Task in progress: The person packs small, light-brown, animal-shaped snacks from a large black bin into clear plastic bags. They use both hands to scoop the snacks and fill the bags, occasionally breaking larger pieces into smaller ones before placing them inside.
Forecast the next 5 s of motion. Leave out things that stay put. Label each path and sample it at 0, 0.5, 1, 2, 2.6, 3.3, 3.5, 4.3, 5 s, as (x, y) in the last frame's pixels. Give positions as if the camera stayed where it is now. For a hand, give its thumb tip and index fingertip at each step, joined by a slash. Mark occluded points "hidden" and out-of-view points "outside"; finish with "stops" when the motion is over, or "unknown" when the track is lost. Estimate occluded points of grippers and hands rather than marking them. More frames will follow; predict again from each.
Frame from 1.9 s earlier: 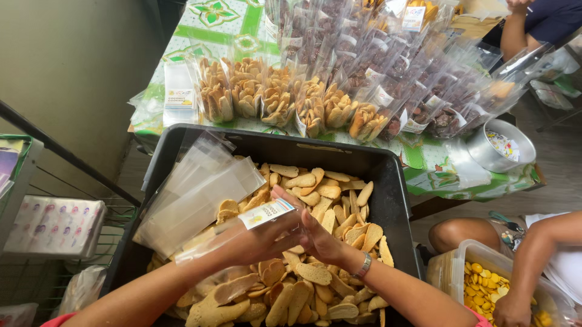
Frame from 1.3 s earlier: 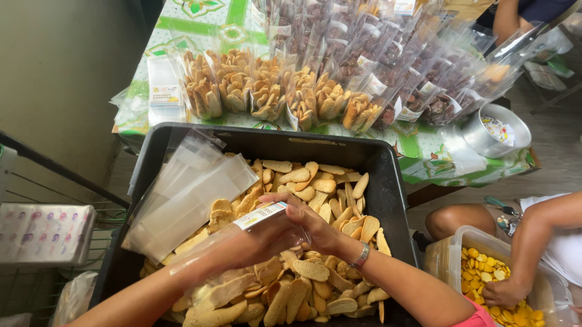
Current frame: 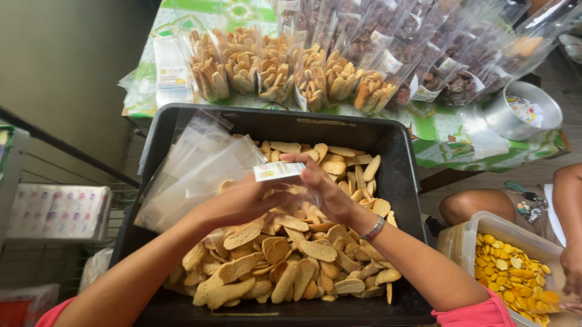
clear plastic bag with label: (264, 189) (295, 130) (331, 119) (331, 114) (323, 117) (324, 115) (325, 114) (331, 112) (332, 109)
left hand: (291, 200)/(298, 186) (248, 142)/(257, 138) (296, 190)/(307, 173) (313, 157)/(306, 141) (324, 168)/(318, 150) (330, 162)/(321, 143) (328, 181)/(322, 170) (322, 185)/(336, 151) (329, 164)/(315, 152)
right hand: (306, 172)/(284, 162) (350, 122)/(327, 115) (391, 115)/(367, 103) (388, 116)/(368, 106) (385, 116)/(364, 107) (383, 115)/(362, 107) (386, 115)/(364, 107) (391, 113)/(368, 104) (391, 112)/(370, 104)

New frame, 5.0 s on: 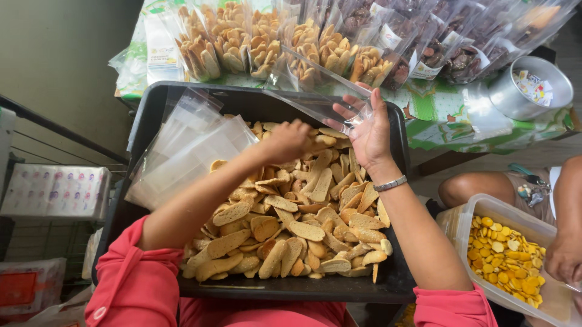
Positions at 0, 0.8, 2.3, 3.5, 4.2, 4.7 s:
clear plastic bag with label: (318, 91) (319, 95) (305, 101) (296, 129) (298, 129) (290, 115)
handful of light-brown biscuits: hidden hidden (204, 77) (246, 125) (242, 116) (237, 111)
left hand: (319, 149)/(306, 137) (287, 149)/(289, 123) (207, 85)/(205, 65) (252, 138)/(254, 116) (248, 135)/(244, 126) (239, 122)/(240, 109)
right hand: (379, 93)/(358, 85) (380, 94)/(359, 87) (362, 94)/(339, 92) (351, 103)/(319, 105) stops

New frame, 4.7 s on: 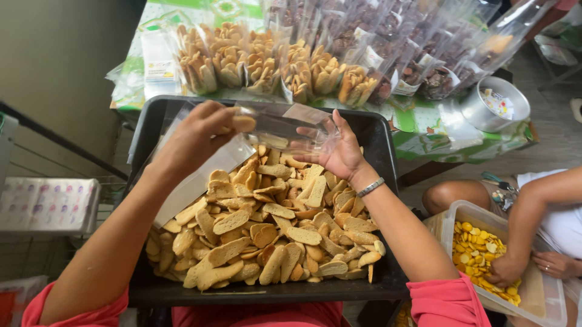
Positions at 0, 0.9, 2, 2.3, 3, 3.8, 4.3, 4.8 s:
clear plastic bag with label: (284, 127) (274, 148) (265, 166) (313, 101) (314, 95) (322, 93) stops
handful of light-brown biscuits: (236, 124) (285, 154) (276, 172) (318, 114) (323, 113) (328, 108) stops
left hand: (238, 134)/(239, 122) (256, 174)/(270, 152) (259, 167)/(275, 164) (233, 111)/(227, 109) (320, 179)/(308, 168) (319, 173)/(315, 140) (322, 176)/(325, 144) (324, 173)/(333, 151)
right hand: (338, 113)/(311, 118) (328, 121)/(296, 124) (309, 132)/(279, 141) (368, 102)/(337, 97) (369, 102)/(341, 95) (376, 101)/(349, 92) (373, 101)/(345, 91) (375, 102)/(344, 93)

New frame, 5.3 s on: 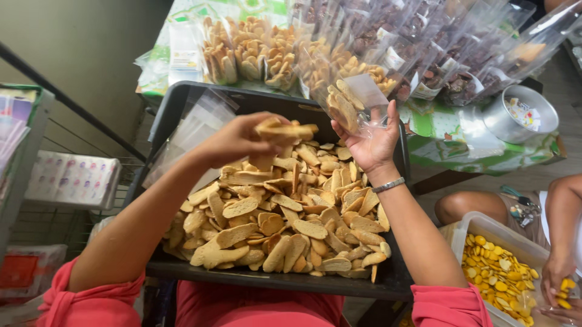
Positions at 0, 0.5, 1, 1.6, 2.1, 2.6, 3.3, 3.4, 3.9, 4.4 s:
clear plastic bag with label: (346, 91) (308, 113) (304, 125) (283, 148) (275, 157) (280, 156) (283, 153) (283, 155) (284, 153) (282, 160)
handful of light-brown biscuits: (344, 105) (314, 121) (310, 134) (293, 158) (294, 170) (298, 169) hidden hidden hidden hidden
handful of light-brown biscuits: (284, 134) (238, 105) (257, 106) (287, 139) (276, 156) (285, 154) (296, 154) (298, 156) stops
left hand: (281, 151)/(291, 126) (239, 115)/(248, 96) (252, 127)/(263, 104) (271, 169)/(290, 141) (269, 184)/(286, 138) (261, 165)/(280, 134) (260, 173)/(266, 147) (267, 177)/(267, 151) (271, 164)/(277, 152) (276, 170)/(287, 157)
right hand: (396, 102)/(366, 91) (359, 107)/(333, 100) (355, 105)/(324, 112) (328, 119)/(297, 129) (319, 132)/(293, 137) (323, 130)/(295, 133) (324, 132)/(302, 130) (325, 130)/(304, 128) (328, 131)/(303, 128) (324, 133)/(298, 130)

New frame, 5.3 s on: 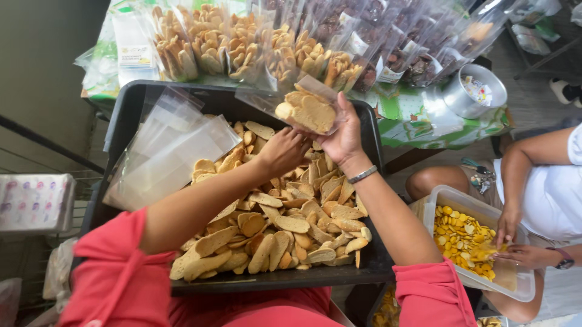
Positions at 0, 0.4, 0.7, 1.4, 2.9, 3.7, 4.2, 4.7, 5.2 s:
clear plastic bag with label: (291, 100) (290, 97) (287, 98) (288, 100) (307, 84) (292, 97) (299, 90) (301, 91) (311, 85)
handful of light-brown biscuits: (307, 111) (308, 111) (305, 112) (304, 113) (323, 99) (309, 108) (312, 105) (314, 104) (321, 100)
left hand: (313, 165)/(313, 134) (322, 156)/(316, 138) (326, 159)/(317, 124) (323, 157)/(316, 131) (318, 148)/(299, 136) (315, 153)/(305, 146) (319, 163)/(298, 130) (319, 163)/(310, 134) (288, 172)/(308, 149)
right hand: (345, 93)/(315, 89) (342, 95)/(316, 90) (339, 96)/(319, 90) (334, 96)/(316, 91) (362, 85)/(330, 77) (343, 93)/(314, 90) (347, 92)/(318, 88) (353, 91)/(324, 85) (361, 91)/(331, 82)

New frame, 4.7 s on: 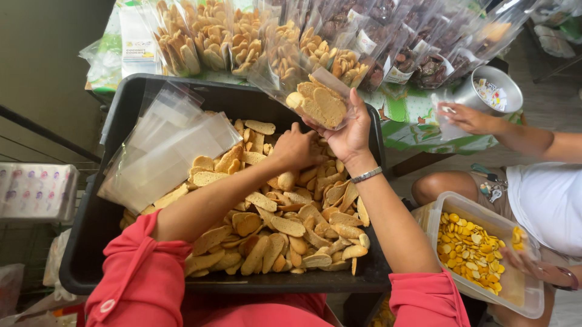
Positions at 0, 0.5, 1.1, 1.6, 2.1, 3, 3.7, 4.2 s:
clear plastic bag with label: (305, 91) (315, 85) (305, 91) (303, 94) (300, 93) (296, 92) (295, 96) (292, 96)
handful of light-brown biscuits: (318, 104) (325, 100) (318, 106) (317, 107) (314, 107) (310, 106) (310, 110) (308, 112)
small bunch of oval biscuits: hidden hidden (288, 173) (279, 149) (274, 159) (230, 196) (233, 200) (239, 162)
left hand: (323, 164)/(315, 135) (290, 172)/(311, 150) (286, 208)/(292, 186) (275, 174)/(286, 146) (278, 160)/(283, 141) (229, 205)/(220, 204) (222, 218)/(228, 194) (234, 167)/(236, 140)
right hand: (358, 92)/(329, 85) (366, 92)/(336, 82) (354, 94)/(327, 87) (351, 95)/(325, 89) (350, 94)/(327, 84) (344, 93)/(322, 81) (345, 95)/(317, 87) (345, 95)/(318, 86)

